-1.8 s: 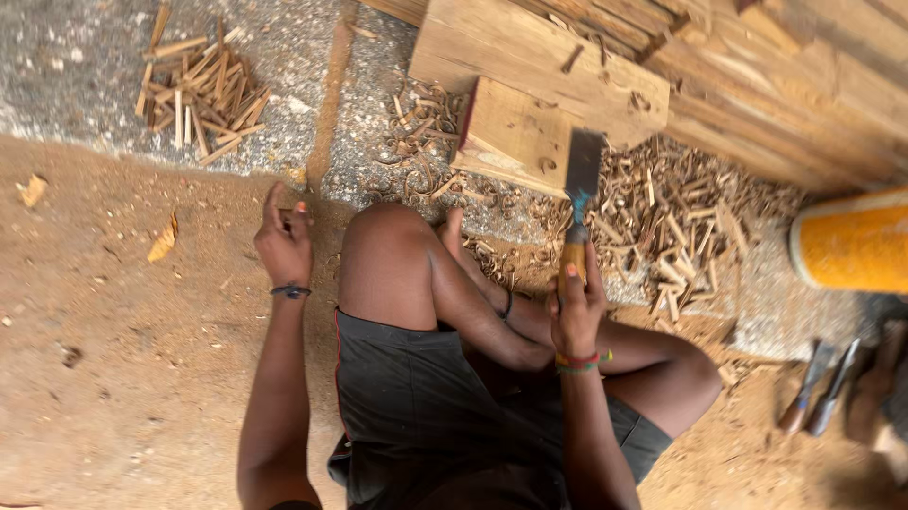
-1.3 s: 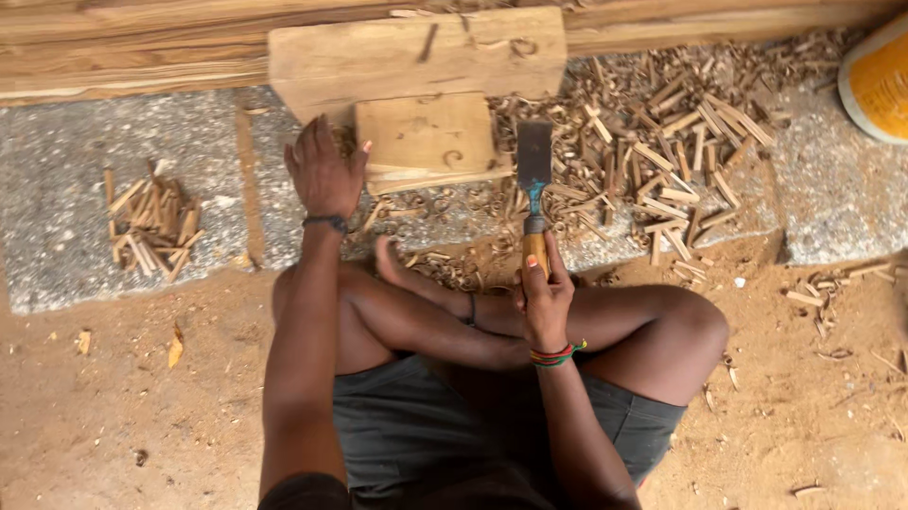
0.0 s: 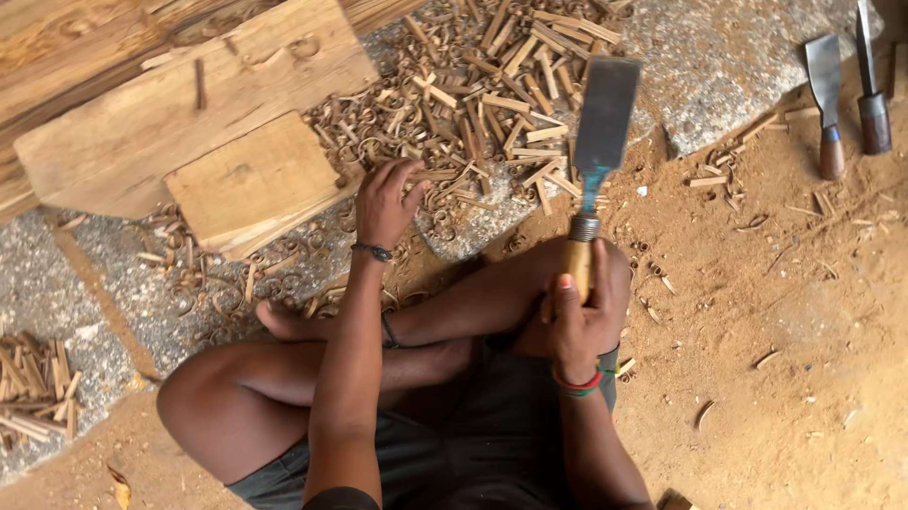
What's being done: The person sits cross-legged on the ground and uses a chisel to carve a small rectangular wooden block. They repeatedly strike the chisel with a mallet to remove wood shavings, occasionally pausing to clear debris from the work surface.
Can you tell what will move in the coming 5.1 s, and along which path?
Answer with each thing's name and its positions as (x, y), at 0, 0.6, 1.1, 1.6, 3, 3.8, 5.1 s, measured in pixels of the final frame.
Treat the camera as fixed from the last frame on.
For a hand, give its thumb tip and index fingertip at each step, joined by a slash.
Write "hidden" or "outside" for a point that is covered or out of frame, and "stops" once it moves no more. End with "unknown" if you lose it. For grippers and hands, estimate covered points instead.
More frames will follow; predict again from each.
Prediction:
wide chisel with wooden handle: (590, 191) (621, 175) (604, 180) (536, 187) (356, 195) (356, 201) (344, 199)
left hand: (424, 183)/(416, 162) (514, 124)/(504, 101) (409, 152)/(400, 139) (287, 145)/(298, 143) (335, 146)/(280, 94) (409, 181)/(388, 191) (383, 156)/(381, 166)
right hand: (565, 276)/(600, 238) (593, 258)/(622, 222) (583, 261)/(612, 223) (521, 257)/(548, 218) (380, 253)/(389, 216) (366, 248)/(373, 220) (349, 245)/(360, 215)

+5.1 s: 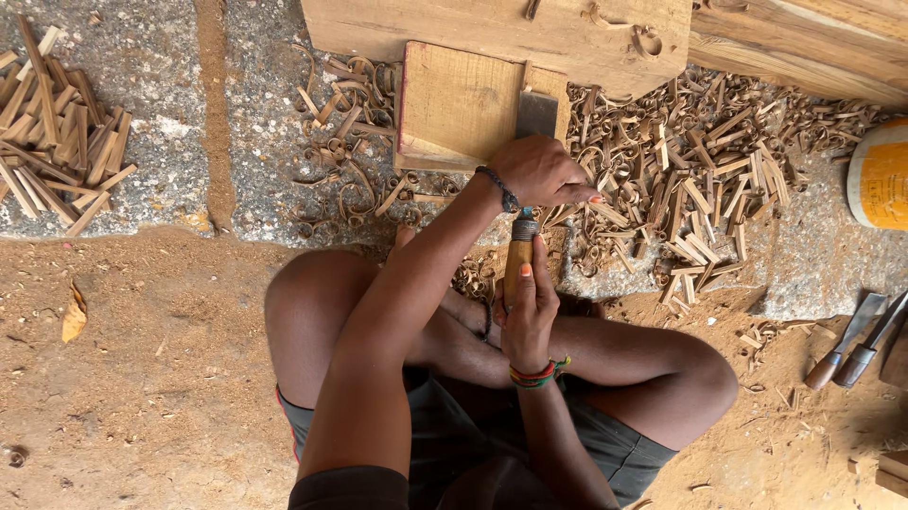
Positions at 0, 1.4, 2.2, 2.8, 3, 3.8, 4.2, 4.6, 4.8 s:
wide chisel with wooden handle: (526, 205) (603, 214) (615, 258) (555, 229) (543, 225) (540, 212) (533, 208) stops
thin wooden peg: (526, 78) hidden (546, 92) (532, 101) (537, 82) stops
left hand: (598, 198)/(567, 193) (535, 160)/(538, 137) (508, 106)/(502, 78) (499, 111)/(477, 83) (494, 102)/(479, 82) (498, 110)/(475, 79) (591, 204)/(589, 170) (581, 203)/(545, 202) (574, 195)/(543, 194)
right hand: (529, 266)/(536, 234) (610, 288)/(611, 249) (610, 321)/(616, 290) (560, 301)/(564, 265) (550, 291)/(557, 257) (550, 280)/(554, 246) (552, 281)/(553, 248) (550, 279)/(549, 245) (547, 276)/(547, 243)

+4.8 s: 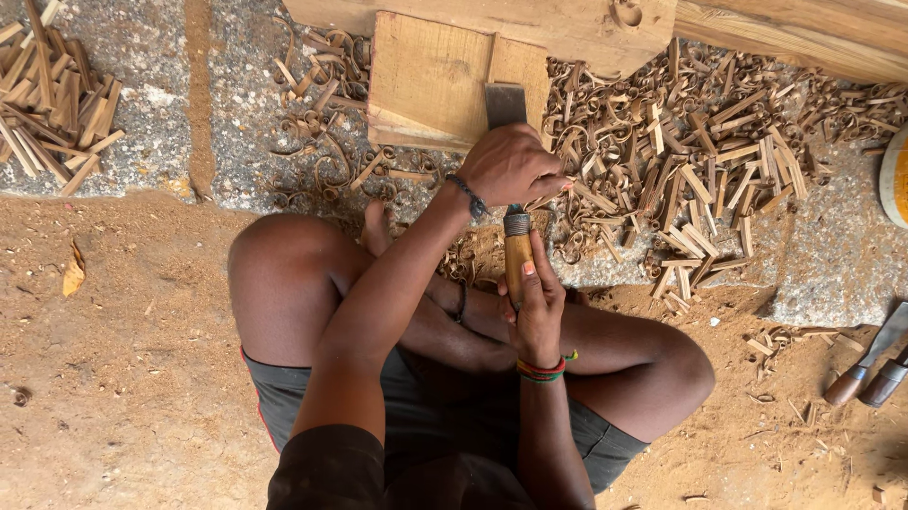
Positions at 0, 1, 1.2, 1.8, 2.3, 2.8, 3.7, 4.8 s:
wide chisel with wooden handle: (514, 194) (509, 171) (519, 151) (541, 163) (577, 201) (515, 189) (513, 167) (525, 209)
left hand: (564, 184)/(533, 183) (564, 161)/(531, 156) (574, 142)/(545, 138) (555, 157)/(551, 144) (498, 94)/(487, 49) (571, 154)/(582, 89) (570, 144)/(587, 131) (498, 109)/(492, 68)
right hand: (528, 265)/(532, 232) (510, 234)/(521, 203) (516, 222)/(527, 193) (561, 224)/(560, 188) (568, 267)/(593, 234) (526, 253)/(537, 220) (519, 230)/(525, 196) (520, 278)/(540, 242)

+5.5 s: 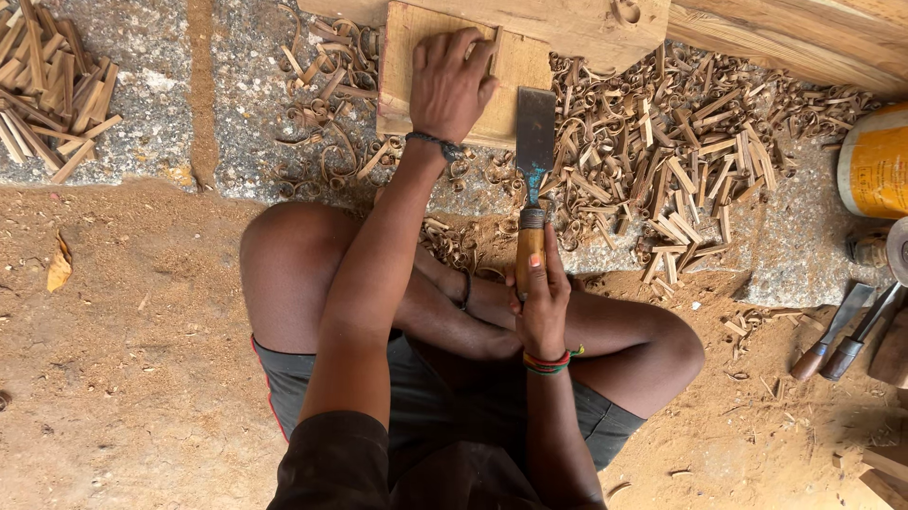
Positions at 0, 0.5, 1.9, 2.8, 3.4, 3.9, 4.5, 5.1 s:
wide chisel with wooden handle: (533, 191) (528, 186) (516, 170) (557, 231) (542, 212) (515, 203) (507, 194) (516, 151)
thin wooden peg: (495, 51) (511, 57) (511, 57) (499, 91) (519, 68) stops
left hand: (497, 82)/(485, 42) (593, 171)/(597, 133) (587, 144)/(554, 141) (491, 133)/(485, 88) (539, 138)/(531, 88) (571, 195)/(555, 180) (556, 173)/(538, 163) (567, 134)/(537, 132)
right hand: (537, 255)/(550, 224) (544, 249)/(548, 217) (523, 229)/(529, 197) (556, 297)/(563, 262) (547, 279)/(552, 244) (532, 272)/(531, 238) (518, 258)/(521, 224) (521, 213)/(526, 183)

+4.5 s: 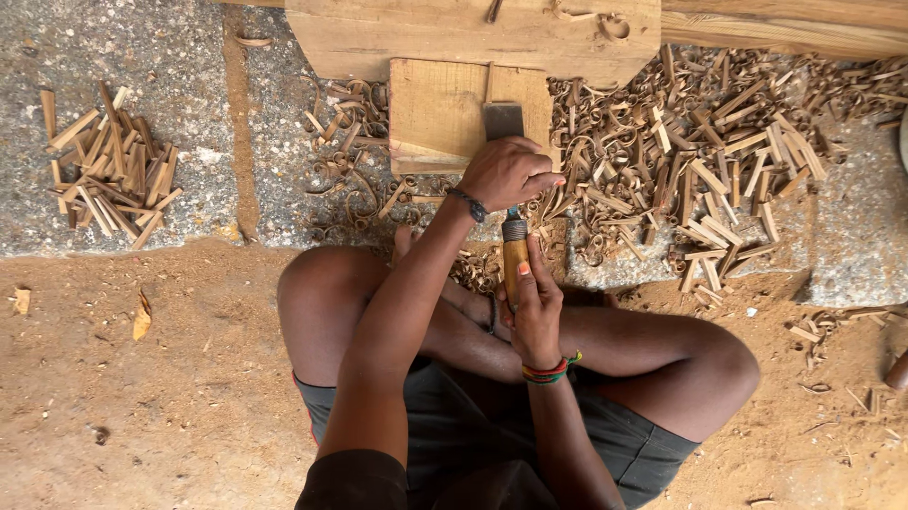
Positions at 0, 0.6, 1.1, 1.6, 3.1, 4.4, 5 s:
wide chisel with wooden handle: (512, 205) (517, 165) (568, 167) (542, 219) (513, 244) (502, 220) (501, 223)
short wooden stick: hidden hidden hidden hidden hidden (734, 274) (717, 253)
left hand: (560, 182)/(544, 176) (567, 144)/(539, 146) (542, 134)/(531, 103) (490, 107)/(473, 99) (246, 372)/(233, 369) (707, 283)/(720, 256) (699, 259)/(702, 246)
right hand: (523, 264)/(527, 233) (523, 220)/(528, 193) (571, 235)/(574, 203) (540, 280)/(557, 248) (484, 295)/(489, 297) (488, 307)/(496, 289) (483, 310)/(490, 295)

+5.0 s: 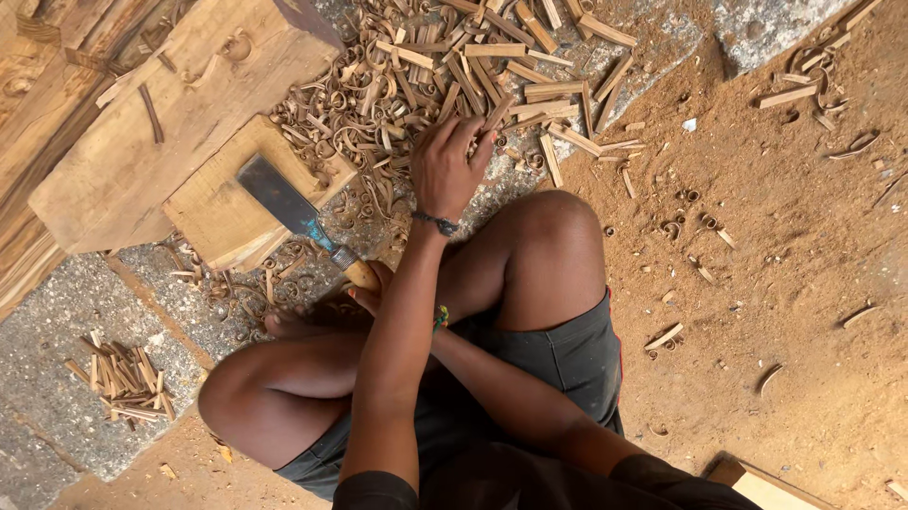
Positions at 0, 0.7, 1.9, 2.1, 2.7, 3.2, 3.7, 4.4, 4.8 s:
wide chisel with wooden handle: (324, 239) (353, 214) (329, 237) (325, 243) (315, 239) (313, 238) (303, 235) (301, 227) (292, 219)
short wooden stick: (497, 115) (215, 214) (232, 156) (235, 153) (208, 161) stops
left hand: (487, 135)/(478, 120) (237, 226)/(226, 233) (264, 176)/(211, 150) (267, 169)/(215, 143) (362, 209)/(348, 195) (356, 196)/(348, 199) (339, 186)/(347, 186) (334, 169)/(329, 188) (324, 169)/(327, 183)
right hand: (367, 320)/(368, 301) (377, 270)/(380, 273) (353, 296)/(363, 293) (344, 303)/(353, 280) (324, 298)/(331, 260) (320, 293)/(328, 258) (297, 293)/(311, 254) (293, 279)/(306, 239) (293, 274)/(303, 235)

